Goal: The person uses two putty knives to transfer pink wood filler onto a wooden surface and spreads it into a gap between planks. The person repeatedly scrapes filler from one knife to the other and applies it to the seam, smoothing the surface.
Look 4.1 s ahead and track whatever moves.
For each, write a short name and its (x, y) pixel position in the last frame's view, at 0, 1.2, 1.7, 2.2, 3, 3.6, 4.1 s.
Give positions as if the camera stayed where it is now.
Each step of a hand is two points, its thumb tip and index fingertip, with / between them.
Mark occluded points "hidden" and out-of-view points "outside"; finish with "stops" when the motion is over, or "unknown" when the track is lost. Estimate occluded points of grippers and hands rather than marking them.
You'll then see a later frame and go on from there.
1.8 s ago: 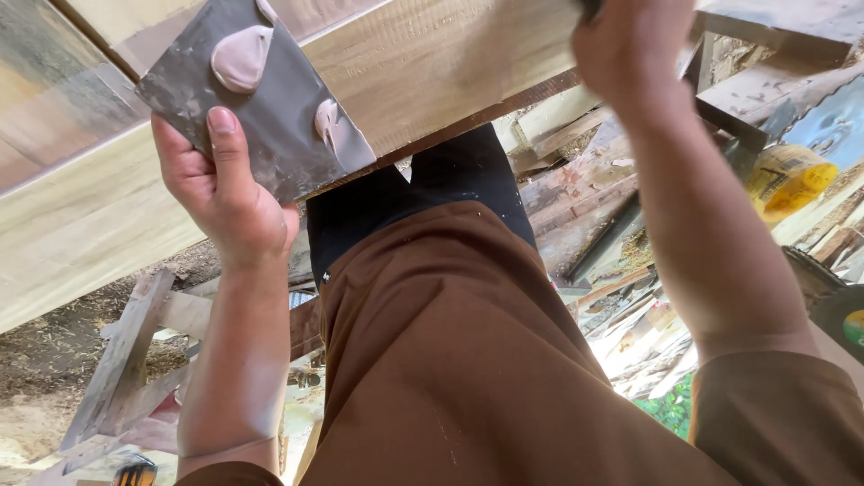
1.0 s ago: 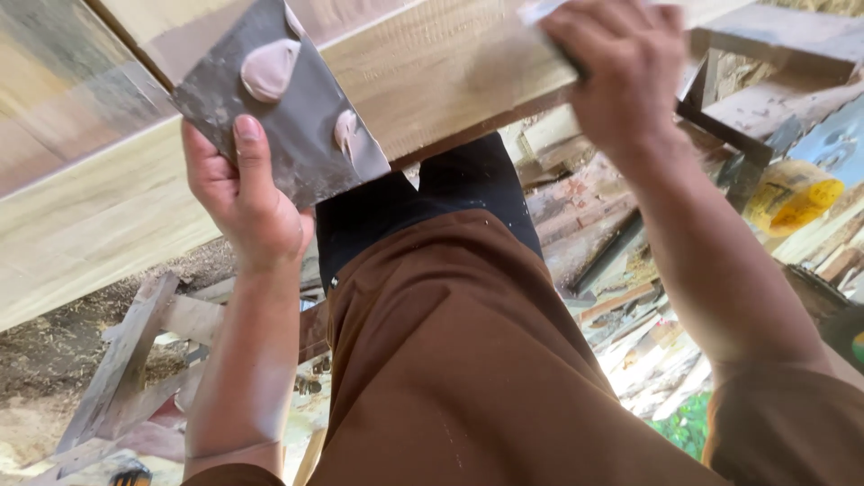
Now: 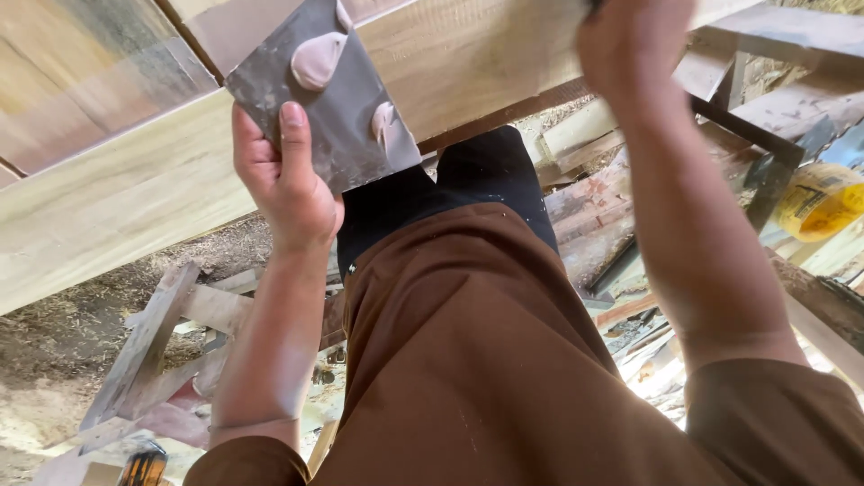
gray metal putty blade with pink filler: (324, 97) (589, 16) (655, 47) (638, 44) (587, 58) (570, 66) (541, 87)
putty scraper with dark grip: (595, 5) outside outside outside outside outside outside
left hand: (294, 112)/(291, 89) outside (642, 40)/(636, 10) (621, 41)/(617, 11) (565, 55)/(562, 30) (549, 67)/(546, 38) (520, 87)/(516, 60)
right hand: (593, 9)/outside (848, 69)/(845, 47) outside outside outside outside outside

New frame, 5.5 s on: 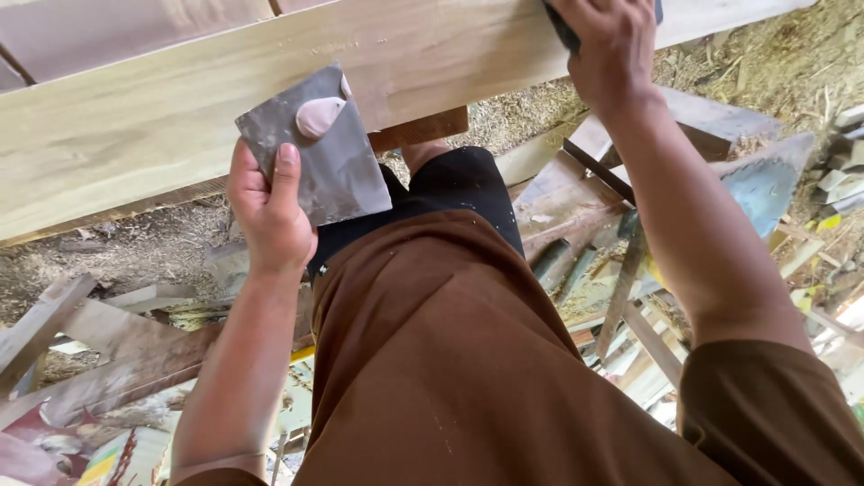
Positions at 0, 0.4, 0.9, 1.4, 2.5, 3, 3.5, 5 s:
gray metal putty blade with pink filler: (315, 147) (302, 157) (257, 146) (196, 137) (213, 139) (154, 208) (199, 286) outside
putty scraper with dark grip: hidden outside (549, 33) (512, 49) (252, 255) (294, 285) (332, 130) outside
left hand: (291, 149)/(288, 130) (275, 157)/(273, 142) (229, 143)/(228, 121) (161, 127)/(159, 101) (172, 143)/(176, 111) (120, 232)/(114, 200) (167, 297)/(157, 268) outside

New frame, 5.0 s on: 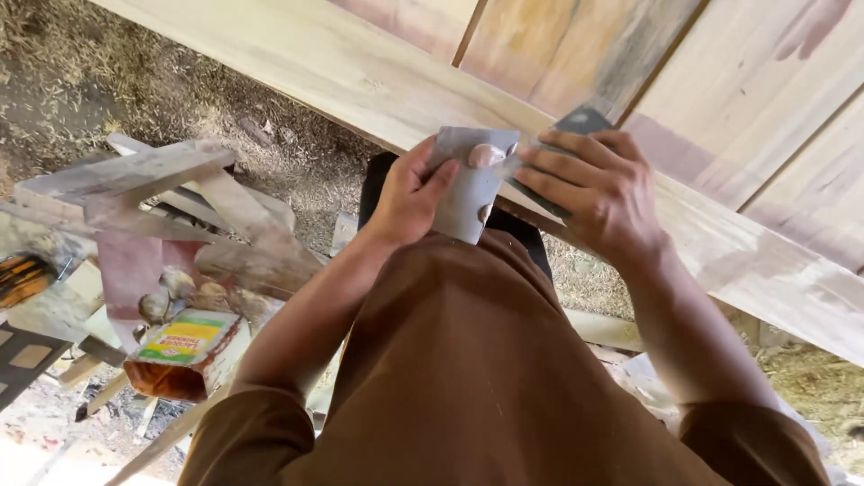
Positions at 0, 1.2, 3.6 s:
gray metal putty blade with pink filler: (468, 181) (159, 36) (141, 0)
putty scraper with dark grip: (564, 157) (366, 124) (347, 131)
left hand: (454, 166)/(463, 139) (141, 28)/(138, 8) outside
right hand: (521, 188)/(519, 175) (371, 122)/(357, 102) (349, 137)/(338, 111)

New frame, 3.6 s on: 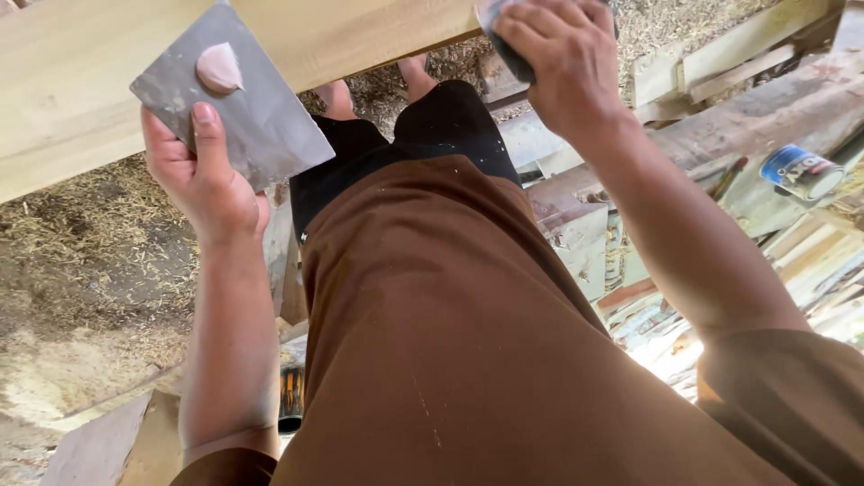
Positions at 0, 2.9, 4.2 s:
gray metal putty blade with pink filler: (234, 99) (182, 127) (162, 167)
left hand: (201, 102)/(184, 74) (152, 135)/(139, 110) (132, 174)/(112, 147)

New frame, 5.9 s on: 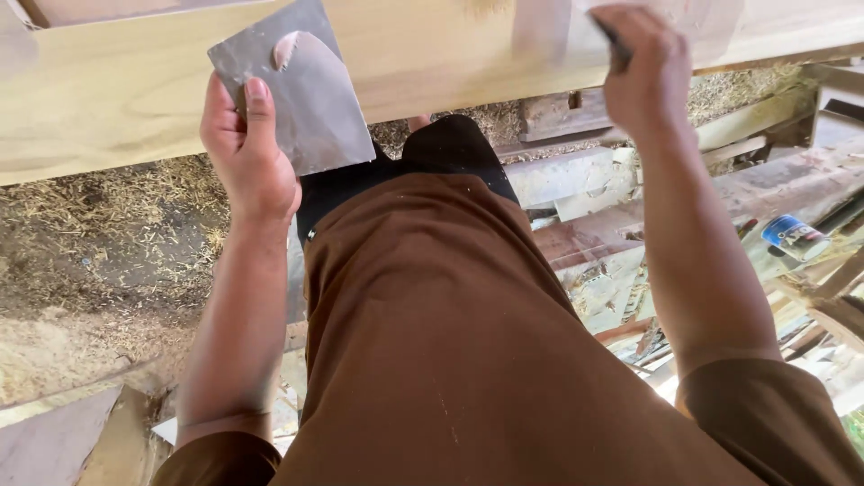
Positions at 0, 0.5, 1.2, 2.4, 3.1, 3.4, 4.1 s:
gray metal putty blade with pink filler: (292, 88) (272, 85) (412, 85) (342, 88) (356, 80) (308, 74) (236, 105)
putty scraper with dark grip: (616, 43) (585, 21) (486, 111) (541, 56) (448, 137) (519, 36) (500, 49)
left hand: (255, 82)/(262, 61) (236, 76)/(247, 76) (372, 66)/(381, 40) (303, 76)/(303, 43) (326, 54)/(335, 37) (253, 32)/(270, 39) (178, 78)/(190, 69)
right hand: (624, 42)/(596, 12) (590, 33)/(580, 9) (459, 182)/(454, 162) (564, 81)/(533, 53) (427, 170)/(408, 160) (533, 31)/(506, 18) (493, 47)/(477, 38)

